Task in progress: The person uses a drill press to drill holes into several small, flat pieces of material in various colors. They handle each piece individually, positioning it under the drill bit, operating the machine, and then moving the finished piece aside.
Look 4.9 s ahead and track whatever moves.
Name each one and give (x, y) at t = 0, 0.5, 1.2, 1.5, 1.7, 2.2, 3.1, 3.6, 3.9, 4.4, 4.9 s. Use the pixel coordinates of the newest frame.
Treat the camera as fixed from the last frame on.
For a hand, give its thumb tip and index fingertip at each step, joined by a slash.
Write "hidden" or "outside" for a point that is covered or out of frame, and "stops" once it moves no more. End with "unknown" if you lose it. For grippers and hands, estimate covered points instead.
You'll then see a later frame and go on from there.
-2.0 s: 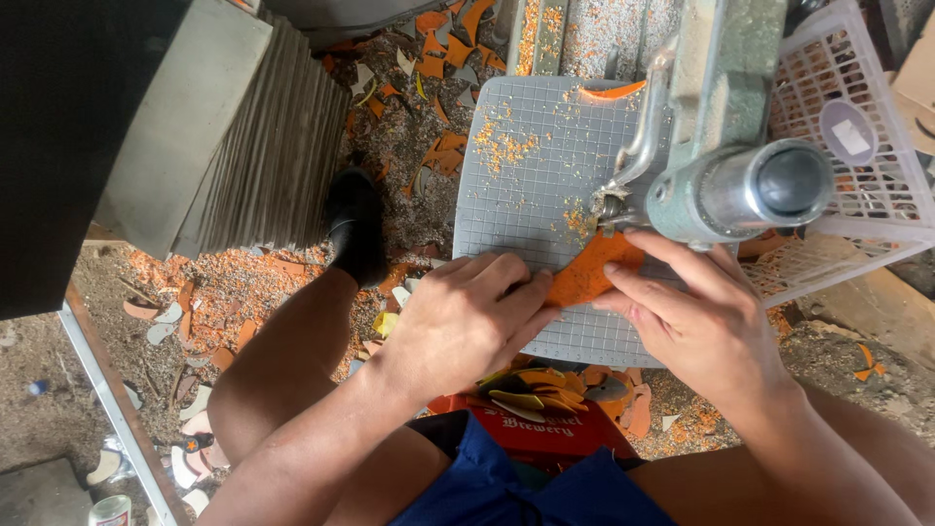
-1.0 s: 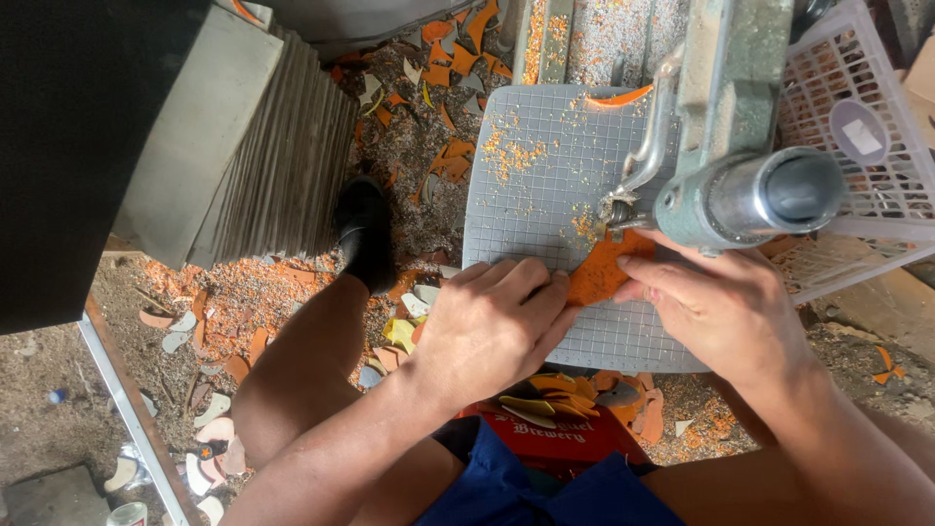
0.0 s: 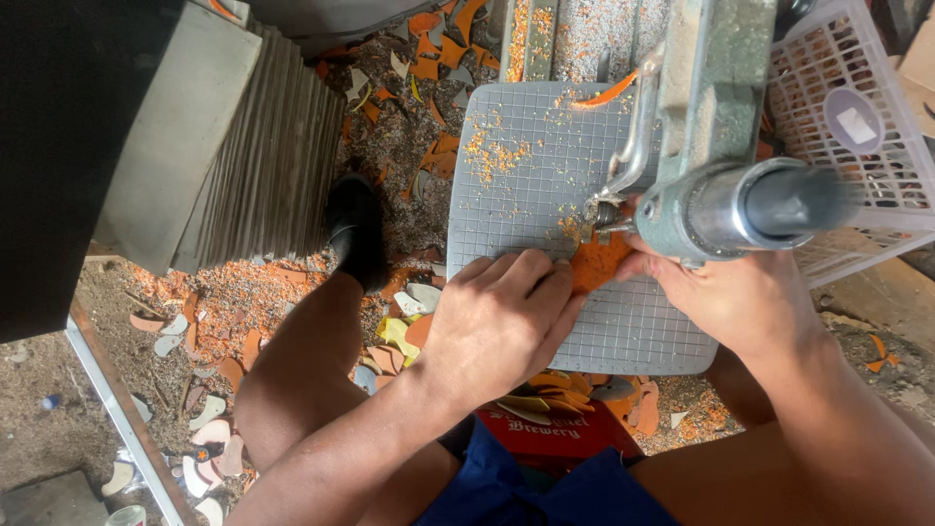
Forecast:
orange flat curved piece: (599, 259) (603, 252) (605, 249) (607, 248) (606, 246) (609, 234) (604, 204) (599, 187) (594, 179) (586, 170) (585, 167)
left hand: (579, 304)/(560, 287) (589, 289)/(572, 273) (597, 282)/(572, 272) (603, 279)/(575, 269) (569, 302)/(558, 254) (542, 250)/(576, 208) (552, 243)/(575, 196) (551, 241)/(571, 196) (550, 240)/(566, 198) (549, 239)/(563, 193) (548, 241)/(561, 190)
right hand: (630, 253)/(634, 228) (639, 233)/(651, 222) (661, 215)/(686, 206) (671, 211)/(687, 201) (634, 269)/(662, 225) (592, 286)/(638, 237) (596, 277)/(632, 228) (606, 265)/(634, 217) (609, 258)/(635, 222) (616, 250)/(635, 226) (619, 243)/(636, 209)

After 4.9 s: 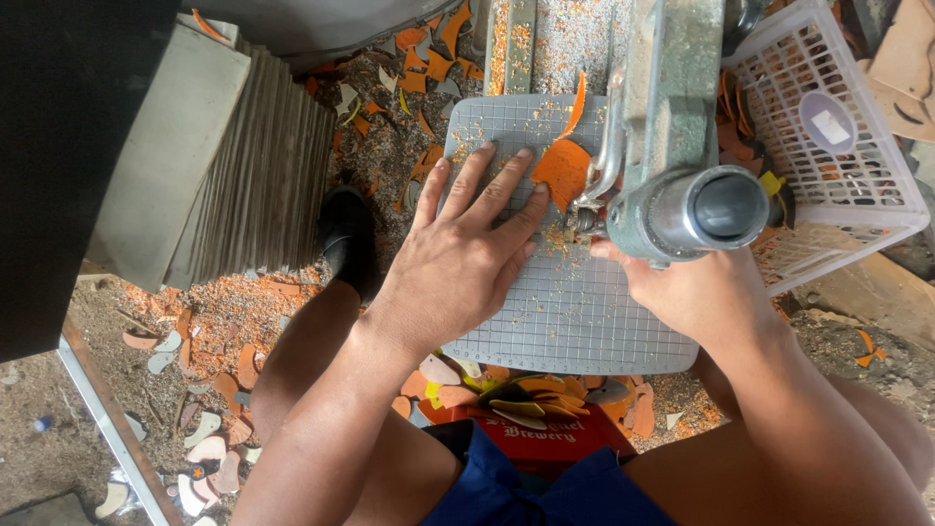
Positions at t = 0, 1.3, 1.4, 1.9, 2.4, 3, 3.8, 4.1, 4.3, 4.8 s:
off-white flat curved piece: hidden hidden hidden (637, 454) (556, 347) (579, 301) (587, 283) (588, 279) (585, 275) (581, 268)
left hand: (531, 247)/(541, 197) (412, 177)/(397, 146) (415, 179)/(397, 151) (429, 205)/(418, 176) (510, 373)/(511, 314) (602, 360)/(556, 300) (614, 342)/(563, 285) (610, 339)/(563, 284) (606, 334)/(562, 280) (588, 327)/(557, 269)
right hand: (600, 246)/(614, 213) (600, 300)/(609, 300) (600, 308)/(608, 310) (645, 429)/(642, 415) (618, 365)/(627, 316) (624, 354)/(609, 324) (639, 318)/(619, 304) (638, 317)/(628, 307) (629, 314)/(623, 302) (623, 308)/(613, 293)

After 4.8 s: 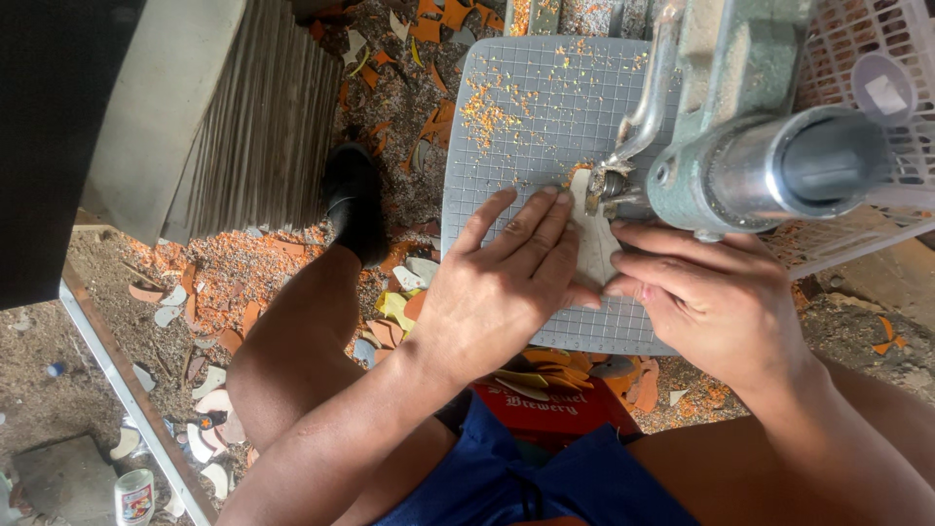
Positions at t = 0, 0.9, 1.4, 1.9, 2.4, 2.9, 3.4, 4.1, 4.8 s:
off-white flat curved piece: (592, 231) (591, 221) (589, 211) (585, 204) (590, 187) (590, 179) (590, 168) (596, 153) (608, 131)
left hand: (595, 295)/(566, 231) (582, 283)/(570, 205) (572, 273)/(572, 191) (568, 261)/(577, 192) (576, 252)/(570, 211) (567, 231)/(572, 197) (560, 219)/(573, 190) (565, 213)/(576, 170) (563, 179)/(572, 165)
right hand: (634, 277)/(625, 260) (599, 274)/(652, 190) (589, 273)/(641, 178) (588, 265)/(650, 160) (611, 255)/(646, 188) (603, 244)/(638, 179) (601, 237)/(638, 167) (600, 236)/(638, 174) (601, 228)/(638, 172)

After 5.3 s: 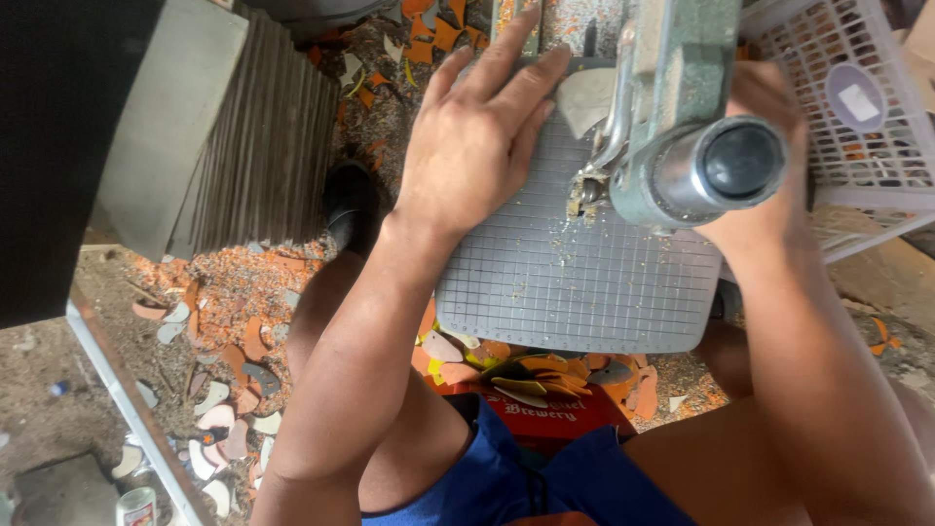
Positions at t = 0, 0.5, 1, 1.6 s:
left hand: (540, 101)/(559, 55) (440, 131)/(433, 111) (432, 147)/(426, 132) (448, 154)/(442, 142)
right hand: (648, 121)/(658, 112) (736, 236)/(757, 216) (592, 309)/(589, 285) (621, 381)/(602, 305)

